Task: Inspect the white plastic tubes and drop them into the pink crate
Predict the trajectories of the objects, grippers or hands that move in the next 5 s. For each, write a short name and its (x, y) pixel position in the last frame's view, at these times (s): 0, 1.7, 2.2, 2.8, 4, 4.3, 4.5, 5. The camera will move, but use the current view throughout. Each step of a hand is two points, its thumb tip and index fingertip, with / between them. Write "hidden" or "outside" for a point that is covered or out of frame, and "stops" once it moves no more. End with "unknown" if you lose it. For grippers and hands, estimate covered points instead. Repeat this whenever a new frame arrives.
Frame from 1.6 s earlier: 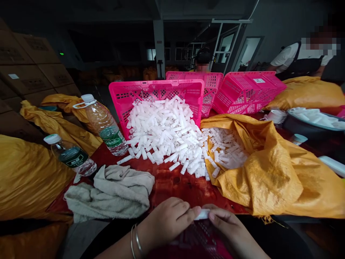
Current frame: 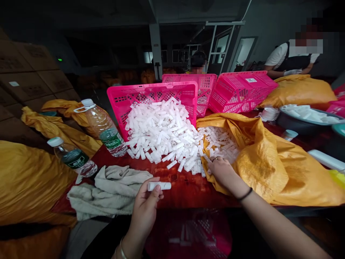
white plastic tube: (159, 186) (201, 218) hidden hidden hidden hidden hidden hidden
white plastic tube: hidden hidden hidden (155, 189) (195, 222) hidden hidden hidden
left hand: (157, 186)/(155, 180) (157, 190)/(162, 175) unknown
right hand: (215, 166)/(210, 168) (206, 210)/(207, 220) (186, 180)/(180, 178) (173, 190)/(164, 183) (198, 212)/(198, 221) (203, 198)/(202, 199) (209, 159)/(207, 158) (187, 186)/(182, 179)

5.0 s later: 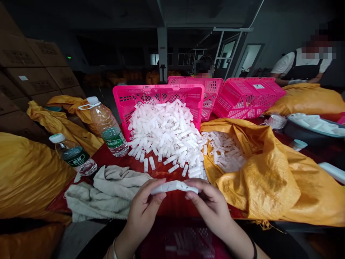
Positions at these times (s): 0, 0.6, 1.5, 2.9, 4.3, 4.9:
white plastic tube: (163, 188) (175, 195) hidden hidden hidden hidden
white plastic tube: (146, 165) (146, 165) (145, 162) (180, 200) hidden hidden
white plastic tube: hidden hidden hidden hidden (153, 189) (173, 201)
left hand: (163, 192)/(165, 182) (169, 206)/(175, 191) (146, 163)/(144, 156) (172, 193)/(179, 197) (152, 195)/(153, 183) (169, 207)/(173, 200)
right hand: (193, 193)/(188, 186) (196, 198)/(186, 194) (205, 232)/(203, 230) (193, 205)/(185, 211) (180, 186)/(177, 182) (194, 202)/(184, 201)

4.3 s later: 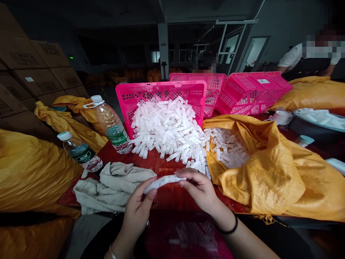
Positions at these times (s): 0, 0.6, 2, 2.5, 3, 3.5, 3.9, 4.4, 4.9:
white plastic tube: (156, 184) (176, 195) hidden hidden hidden hidden hidden hidden hidden
white plastic tube: hidden hidden (173, 175) (187, 188) (192, 197) hidden hidden hidden hidden
white plastic tube: hidden hidden (185, 168) (185, 168) (185, 168) (181, 173) (171, 174) (195, 185) (196, 189)
left hand: (155, 189)/(157, 179) (172, 200)/(176, 194) (171, 179)/(173, 172) (179, 198)/(189, 193) (190, 202)/(195, 198) (174, 171)/(181, 169) (169, 178)/(171, 171) (181, 191)/(190, 182) (184, 189)/(189, 197)
right hand: (183, 180)/(179, 177) (196, 195)/(187, 194) (192, 174)/(185, 167) (200, 178)/(204, 181) (204, 194)/(200, 203) (197, 178)/(190, 175) (189, 176)/(183, 168) (199, 178)/(201, 178) (207, 186)/(198, 191)

